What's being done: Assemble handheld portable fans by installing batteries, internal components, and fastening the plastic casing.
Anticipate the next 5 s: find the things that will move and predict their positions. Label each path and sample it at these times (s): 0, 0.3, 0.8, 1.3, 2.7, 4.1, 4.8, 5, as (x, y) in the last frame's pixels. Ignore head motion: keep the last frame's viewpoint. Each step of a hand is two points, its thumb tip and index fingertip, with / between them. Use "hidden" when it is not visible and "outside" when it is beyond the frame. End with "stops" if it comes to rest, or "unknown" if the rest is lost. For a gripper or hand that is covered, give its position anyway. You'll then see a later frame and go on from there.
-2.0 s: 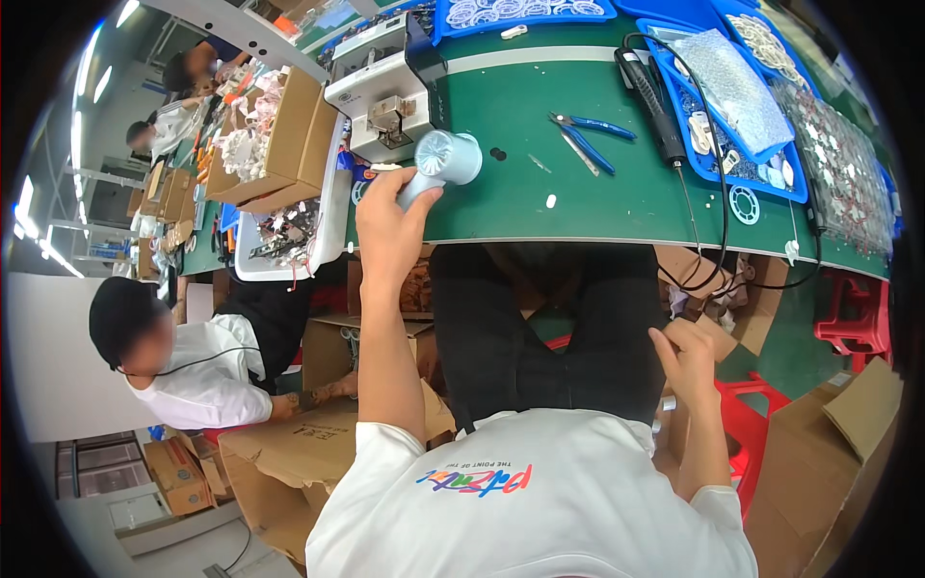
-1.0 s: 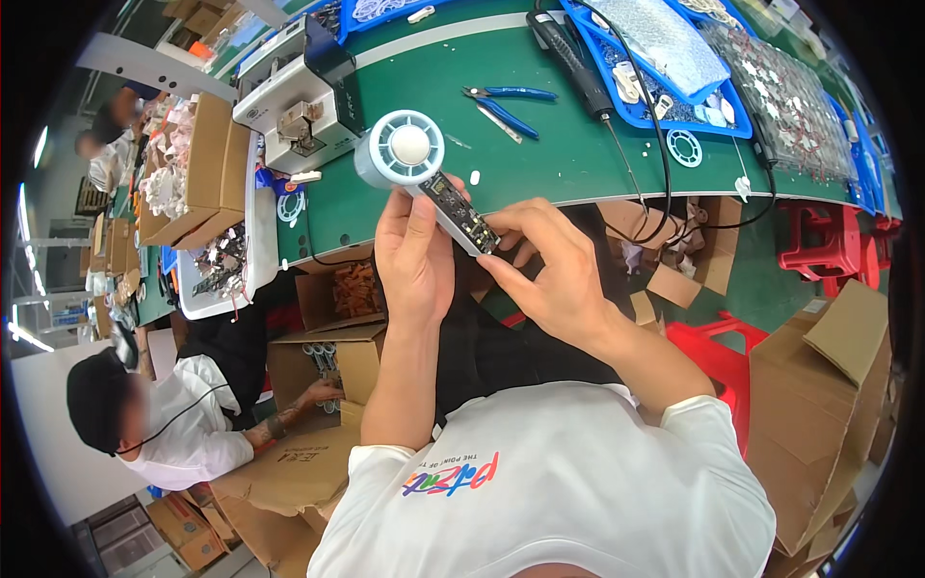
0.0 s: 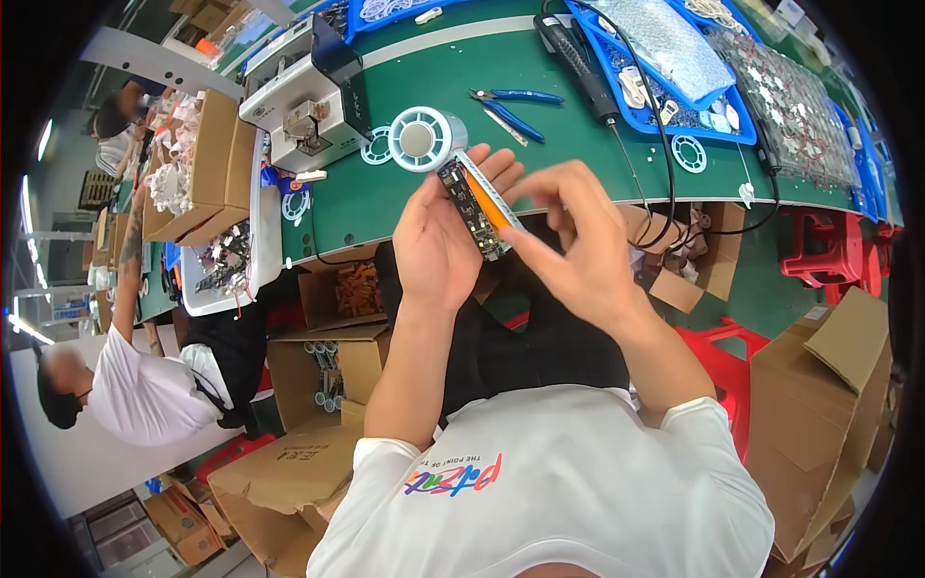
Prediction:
light blue handheld fan housing: (445, 159) (475, 153) (482, 138) (463, 145) (481, 157) stops
black circuit board: (473, 211) (484, 211) (456, 230) (474, 222) (494, 225) (489, 231) stops
blue-handled wire cutters: (510, 107) (510, 107) (510, 107) (510, 107) (550, 189) stops
orange cylindrical battery: (487, 204) (492, 200) (502, 177) (500, 161) (518, 165) stops
left hand: (430, 179)/(483, 146) (445, 186)/(478, 161) (440, 199)/(457, 181) (458, 198)/(473, 182) (494, 193)/(508, 182) (492, 193)/(508, 186) stops
right hand: (517, 232)/(525, 191) (503, 231)/(509, 195) (515, 204)/(523, 179) (517, 160)/(532, 173) (563, 202)/(554, 173) stops

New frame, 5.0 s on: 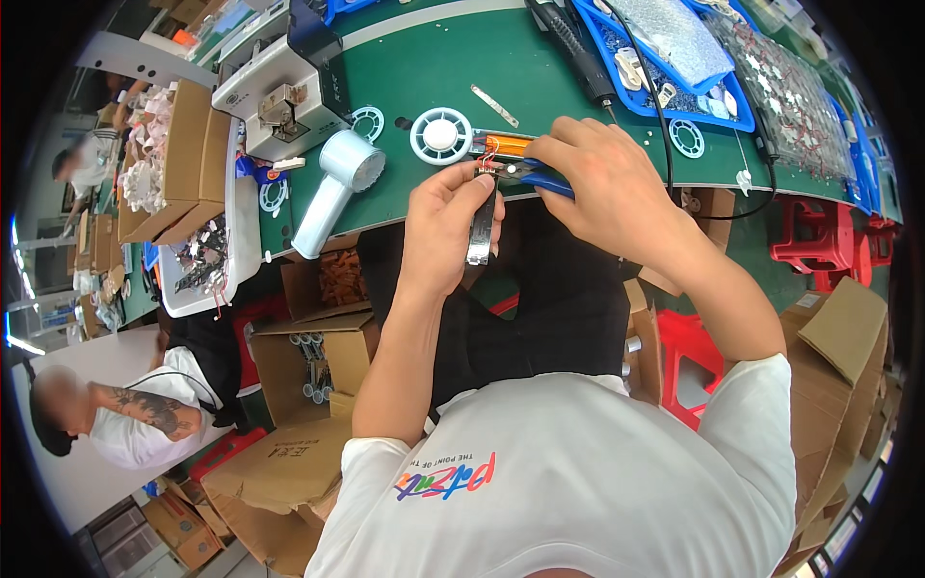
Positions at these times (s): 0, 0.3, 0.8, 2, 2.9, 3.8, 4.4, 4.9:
black circuit board: (481, 220) (481, 218) (482, 225) hidden (483, 232) (476, 229) (448, 241) (428, 63)
blue-handled wire cutters: (538, 175) (536, 178) (556, 156) (538, 185) (548, 187) (528, 183) (513, 85) (508, 89)
right hand: (557, 181)/(544, 156) (556, 186)/(543, 159) (571, 164)/(561, 134) (553, 188)/(547, 166) (561, 189)/(554, 162) (545, 192)/(545, 173) (514, 80)/(512, 52) (465, 83)/(470, 97)

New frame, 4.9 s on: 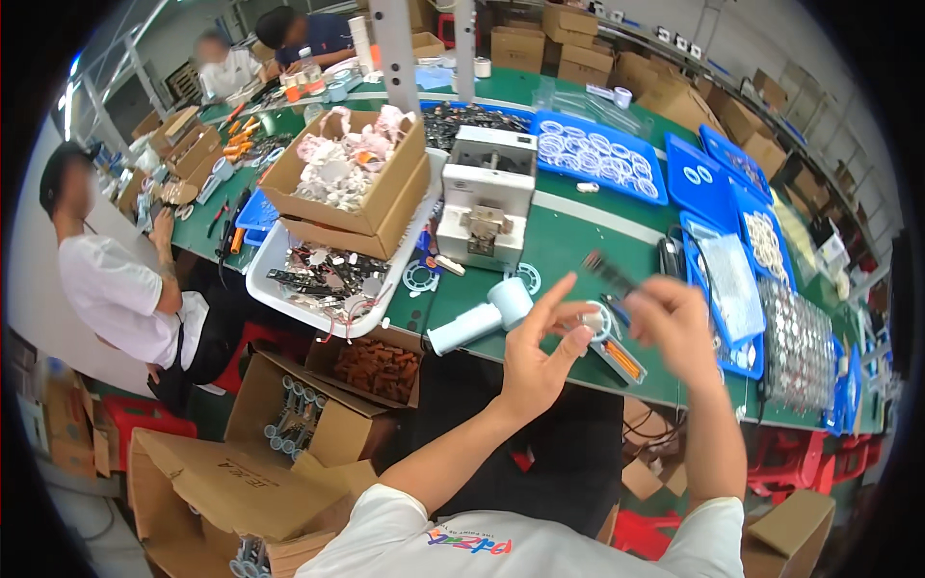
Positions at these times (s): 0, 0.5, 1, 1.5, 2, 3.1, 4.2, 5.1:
light blue handheld fan housing: (603, 338) (603, 338) (601, 336) (585, 369) (583, 366) (583, 364) (585, 363) (579, 357)
orange cylindrical battery: (623, 360) (623, 360) (617, 352) (599, 378) (576, 409) (572, 407) (572, 404) (592, 397)
left hand: (579, 323)/(579, 294) (561, 359)/(567, 342) (541, 379)/(538, 399) (575, 375)/(584, 357) (556, 364)/(584, 379) (568, 354)/(576, 365) (558, 344)/(575, 369) (549, 347)/(571, 353)
right hand: (627, 304)/(624, 314) (571, 114)/(570, 129) (606, 366)/(620, 344) (593, 395)/(594, 397) (634, 404)/(639, 387) (559, 436)/(585, 375) (546, 423)/(574, 381) (566, 417)/(600, 374)

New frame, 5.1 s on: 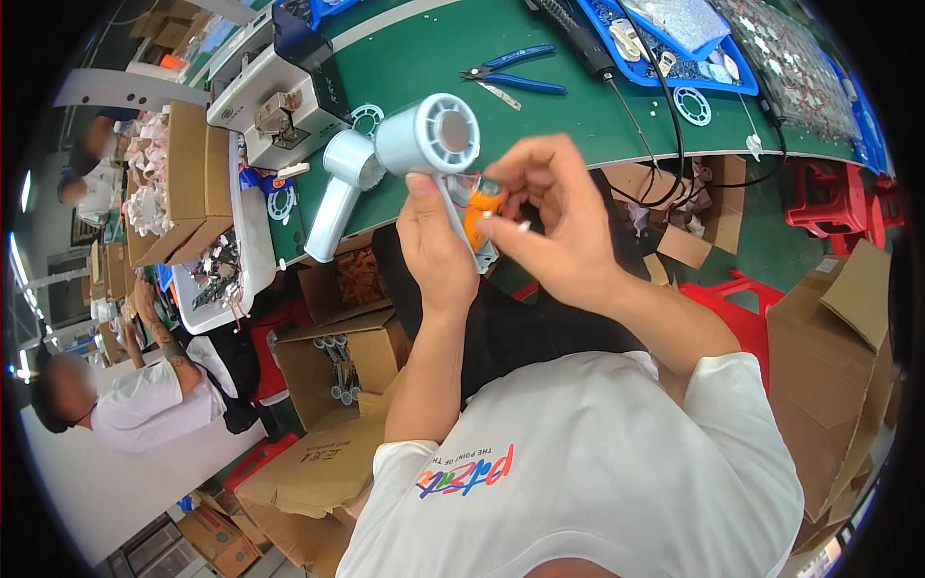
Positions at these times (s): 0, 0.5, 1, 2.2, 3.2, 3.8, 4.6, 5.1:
light blue handheld fan housing: (442, 172) (436, 167) (403, 173) (449, 108) stops
orange cylindrical battery: (481, 212) (497, 183) (557, 162) (586, 166) (611, 125) (566, 169) (561, 203) (609, 189)
white adhesive tape strip: hidden hidden (503, 171) (542, 183) (476, 219) (520, 200) (456, 189) hidden
left hand: (402, 183)/(456, 166) (398, 180)/(450, 146) (374, 184)/(438, 187) (436, 165)/(425, 193) (501, 222)/(498, 207) (517, 208)/(517, 192) (473, 190)/(469, 178) (309, 200)/(332, 186)
right hand: (483, 248)/(488, 173) (500, 205)/(523, 128) (566, 174)/(569, 96) (600, 175)/(597, 118) (633, 132)/(636, 85) (570, 191)/(565, 135) (576, 233)/(573, 177) (620, 210)/(620, 156)

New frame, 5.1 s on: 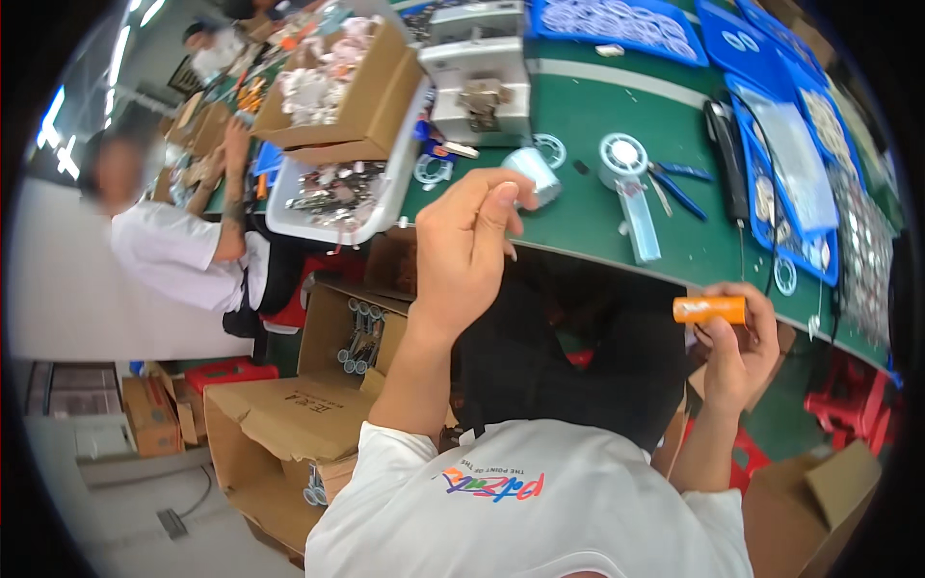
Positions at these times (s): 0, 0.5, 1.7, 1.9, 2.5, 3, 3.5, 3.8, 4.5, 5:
light blue handheld fan housing: (627, 182) (627, 182) (627, 182) (627, 182) (627, 182) (627, 182) (658, 211) (665, 215) (624, 205) (620, 212)
orange cylindrical battery: (710, 309) (706, 304) (713, 313) (709, 304) (602, 340) hidden hidden hidden hidden hidden
black electric screwdriver: (728, 162) (728, 162) (728, 162) (728, 162) (728, 162) (728, 162) (728, 162) (728, 162) (739, 136) hidden
left hand: (501, 188)/(520, 189) (242, 94)/(264, 110) (249, 106)/(250, 99) (269, 83)/(267, 76) (578, 351)/(584, 328) (455, 306)/(437, 277) (628, 259)/(637, 222) (656, 239)/(657, 222) (620, 225)/(617, 217) (615, 236)/(610, 225)
right hand: (710, 328)/(728, 289) (707, 316)/(725, 282) (714, 324)/(731, 292) (709, 320)/(727, 285) (635, 345)/(637, 312) (641, 287)/(648, 265) (687, 237)/(697, 206) (702, 226)/(703, 191) (729, 156)/(733, 143) unknown

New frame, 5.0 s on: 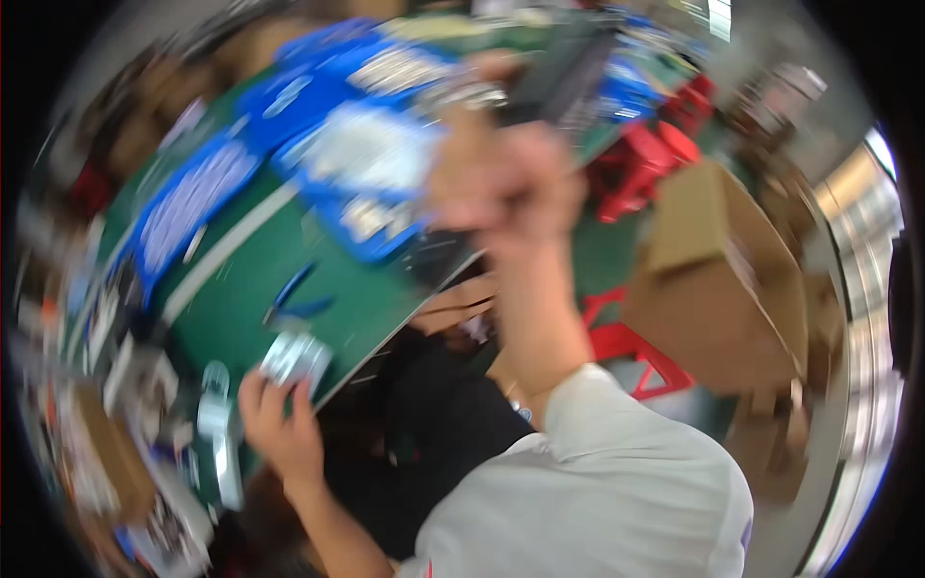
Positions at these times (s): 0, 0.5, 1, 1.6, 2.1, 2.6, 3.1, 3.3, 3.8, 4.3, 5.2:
light blue handheld fan housing: (295, 361) (321, 344) stops
black electric screwdriver: (549, 101) (571, 143) (526, 140) (253, 376) (257, 371) (270, 357) (283, 344) (278, 349) (284, 339) (265, 360) hidden
left hand: (303, 387)/(291, 386) (323, 367)/(315, 364) (330, 366)/(322, 366) unknown
right hand: (516, 139)/(487, 118) (800, 100)/(759, 22) (781, 64)/outside (295, 383)/(179, 326) (302, 367)/(188, 328) unknown

